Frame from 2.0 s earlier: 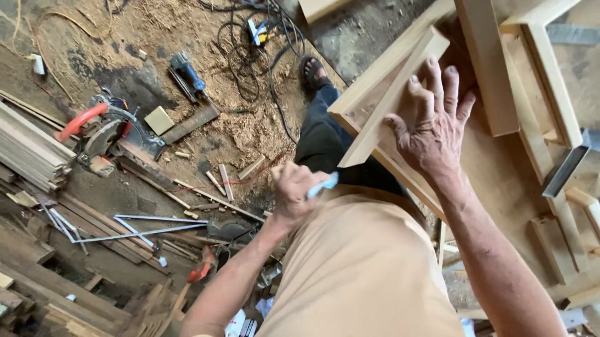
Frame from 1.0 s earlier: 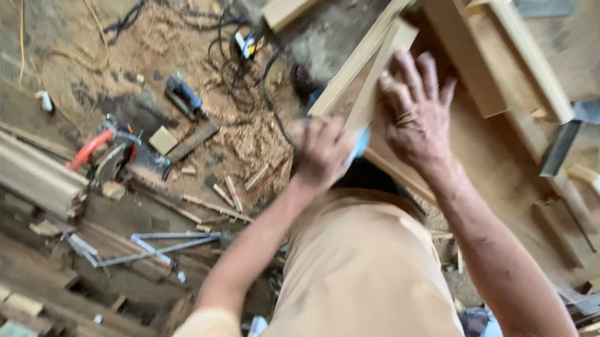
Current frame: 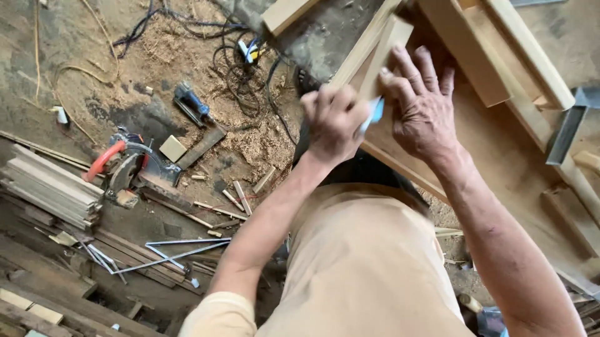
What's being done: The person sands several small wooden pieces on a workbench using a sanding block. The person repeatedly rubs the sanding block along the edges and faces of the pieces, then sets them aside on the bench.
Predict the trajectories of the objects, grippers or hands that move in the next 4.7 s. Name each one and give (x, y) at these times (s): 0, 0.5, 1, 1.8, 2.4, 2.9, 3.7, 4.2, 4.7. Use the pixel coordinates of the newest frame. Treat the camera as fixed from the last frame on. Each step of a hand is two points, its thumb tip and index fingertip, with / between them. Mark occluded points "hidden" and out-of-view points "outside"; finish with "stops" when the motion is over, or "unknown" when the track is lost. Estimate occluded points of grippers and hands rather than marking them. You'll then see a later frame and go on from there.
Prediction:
blue sanding pad: (373, 113) (353, 161) (381, 92) (382, 32) (376, 57) (375, 102) (370, 37) (404, 68) (456, 175)
mitered wooden strip: (377, 75) (372, 88) (374, 80) (378, 95) (378, 90) (378, 87) (371, 90) (375, 88) (466, 139)
left hand: (373, 111)/(360, 110) (346, 161)/(351, 157) (382, 89)/(367, 100) (383, 38)/(380, 31) (355, 62)/(351, 37) (356, 74)/(348, 52) (358, 56)/(357, 46) (348, 43)/(362, 45) (468, 177)/(447, 164)
right hand: (395, 99)/(381, 79) (398, 103)/(382, 82) (400, 104)/(385, 72) (368, 136)/(391, 119) (374, 135)/(393, 132) (379, 134)/(396, 138) (370, 139)/(392, 139) (372, 139)/(392, 140) (492, 180)/(517, 169)

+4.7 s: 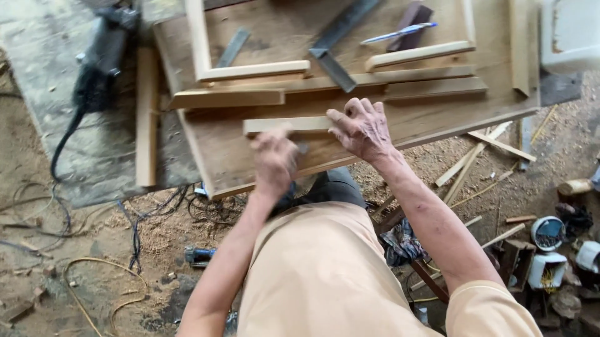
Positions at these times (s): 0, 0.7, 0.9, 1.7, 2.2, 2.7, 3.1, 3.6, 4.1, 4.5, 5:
blue sanding pad: (298, 152) (280, 198) (223, 224) (181, 165) (176, 175) (180, 168) (180, 154) (200, 168) (236, 165) (198, 148) (220, 157)
mitered wooden strip: (298, 124) (292, 110) stops
mitered wooden strip: (436, 89) (351, 139) (251, 161) (198, 164) (196, 158) (199, 154) (196, 158) (209, 167) (223, 159) (227, 151) (223, 150)
left hand: (302, 147)/(290, 151) (277, 189)/(273, 193) (217, 217)/(217, 216) (179, 163)/(182, 161) (177, 163)/(177, 162) (181, 165)/(180, 155) (182, 162)/(179, 150) (203, 165)/(199, 169) (223, 165)/(222, 166) (206, 155)/(208, 159) (214, 154)/(223, 163)
right hand: (338, 128)/(334, 112) (376, 150)/(365, 136) (288, 164)/(266, 153) (209, 163)/(204, 158) (207, 160)/(205, 157) (210, 160)/(207, 156) (207, 163)/(204, 159) (241, 175)/(234, 159) (253, 170)/(250, 157) (250, 164)/(247, 153) (254, 164)/(249, 153)

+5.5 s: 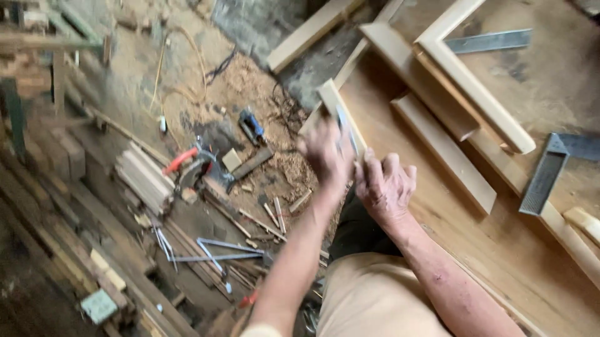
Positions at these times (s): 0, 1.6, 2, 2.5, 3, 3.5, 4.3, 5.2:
blue sanding pad: (344, 127) (379, 187) (389, 184) (387, 200) (396, 217) (420, 210) (408, 178) (339, 195)
mitered wooden strip: (351, 134) (382, 178) (389, 184) (372, 170) (374, 170) (373, 159) (368, 165) (367, 166)
left hand: (314, 65)/(313, 73) (380, 186)/(372, 178) (386, 188)/(381, 179) (389, 196)/(381, 192) (401, 211)/(389, 204) (417, 203)/(405, 197) (405, 183)/(397, 178) (355, 193)/(352, 195)
right hand: (356, 163)/(364, 150) (408, 193)/(414, 196) (381, 217)/(371, 212) (307, 158)/(305, 147) (311, 160)/(309, 149) (308, 165)/(307, 150) (318, 164)/(334, 170) (316, 174)/(342, 180)

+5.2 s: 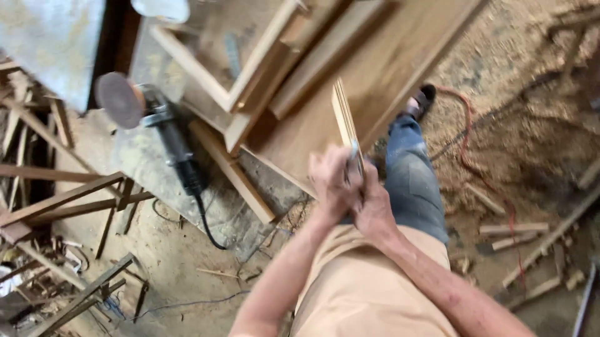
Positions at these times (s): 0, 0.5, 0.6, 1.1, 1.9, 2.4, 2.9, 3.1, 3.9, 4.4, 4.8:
blue sanding pad: (354, 163) (332, 62) (345, 115) (348, 82) (329, 129) (401, 21) outside (340, 127) (305, 196) (305, 201) (298, 206)
mitered wooden strip: (347, 129) (354, 121) (356, 121) (363, 129) (322, 118) (325, 101) stops
mitered wooden strip: hidden hidden hidden hidden hidden outside outside (392, 24) (273, 199) (276, 194) (272, 198)
left hand: (354, 144)/(354, 149) (328, 80)/(338, 83) (344, 107)/(351, 108) (342, 105)/(344, 112) (346, 130)/(341, 122) (419, 15)/(408, 17) outside (332, 110)/(339, 119) (299, 194)/(302, 192) (297, 197)/(298, 195) (292, 198)/(291, 199)
right hand: (348, 185)/(356, 156) (356, 175)/(360, 164) (358, 177)/(360, 166) (358, 180)/(360, 176) (341, 189)/(338, 172) outside outside (422, 49)/(386, 52) (307, 180)/(300, 178) (307, 177)/(300, 176) (306, 182)/(301, 179)

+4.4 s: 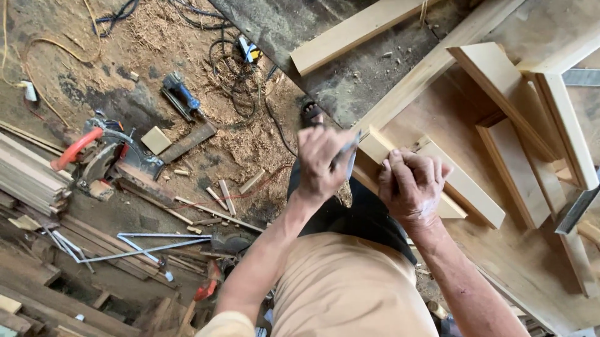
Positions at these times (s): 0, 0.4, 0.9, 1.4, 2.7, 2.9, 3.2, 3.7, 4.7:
blue sanding pad: (348, 154) (346, 149) (343, 150) (350, 140) (366, 148) (342, 74) (381, 160) (378, 155) (463, 214)
mitered wooden strip: (411, 176) (411, 176) (415, 173) (413, 181) (462, 194) (479, 207) (463, 200) (493, 212) (509, 238)
left hand: (355, 144)/(353, 140) (360, 143)/(354, 136) (357, 144)/(352, 139) (363, 142)/(350, 138) (367, 133)/(357, 136) (344, 79)/(327, 70) (378, 153)/(379, 149) (384, 148)/(381, 150) (467, 211)/(466, 206)
right hand: (385, 163)/(387, 154) (381, 165)/(384, 157) (381, 163)/(384, 155) (382, 162)/(386, 154) (395, 159)/(399, 157) (390, 173)/(394, 166) (409, 192)/(441, 198) (408, 188)/(437, 196) (411, 197)/(430, 200)

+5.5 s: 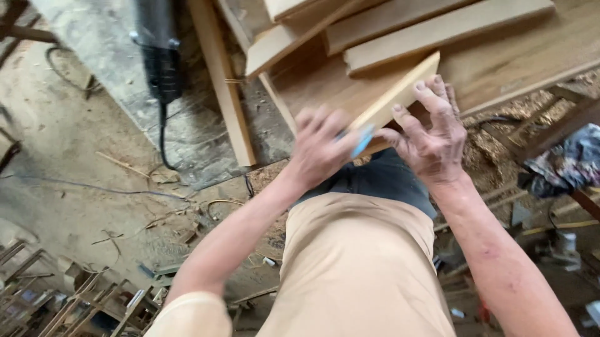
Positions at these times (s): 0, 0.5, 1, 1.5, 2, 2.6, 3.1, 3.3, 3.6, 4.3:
blue sanding pad: (362, 141) (349, 153) (350, 157) (361, 145) (346, 165) (397, 119) (364, 134) (399, 123) (401, 131) (424, 98)
mitered wooden strip: (386, 108) (379, 110) (383, 111) (384, 109) (381, 116) (389, 101) (375, 107) (372, 111) (367, 112) (363, 100)
left hand: (365, 145)/(354, 141) (347, 150)/(343, 154) (347, 143)/(341, 149) (345, 141)/(350, 147) (342, 150)/(350, 150) (390, 119)/(379, 128) (360, 132)/(352, 136) (400, 110)/(390, 121) (405, 111)/(398, 123) (415, 95)/(411, 105)
right hand: (375, 124)/(393, 105) (373, 129)/(390, 110) (393, 115)/(403, 104) (404, 105)/(403, 109) (406, 105)/(409, 107) (405, 106)/(412, 107) (304, 176)/(303, 175) (309, 167)/(309, 171) (307, 157)/(310, 161) (325, 142)/(332, 147)

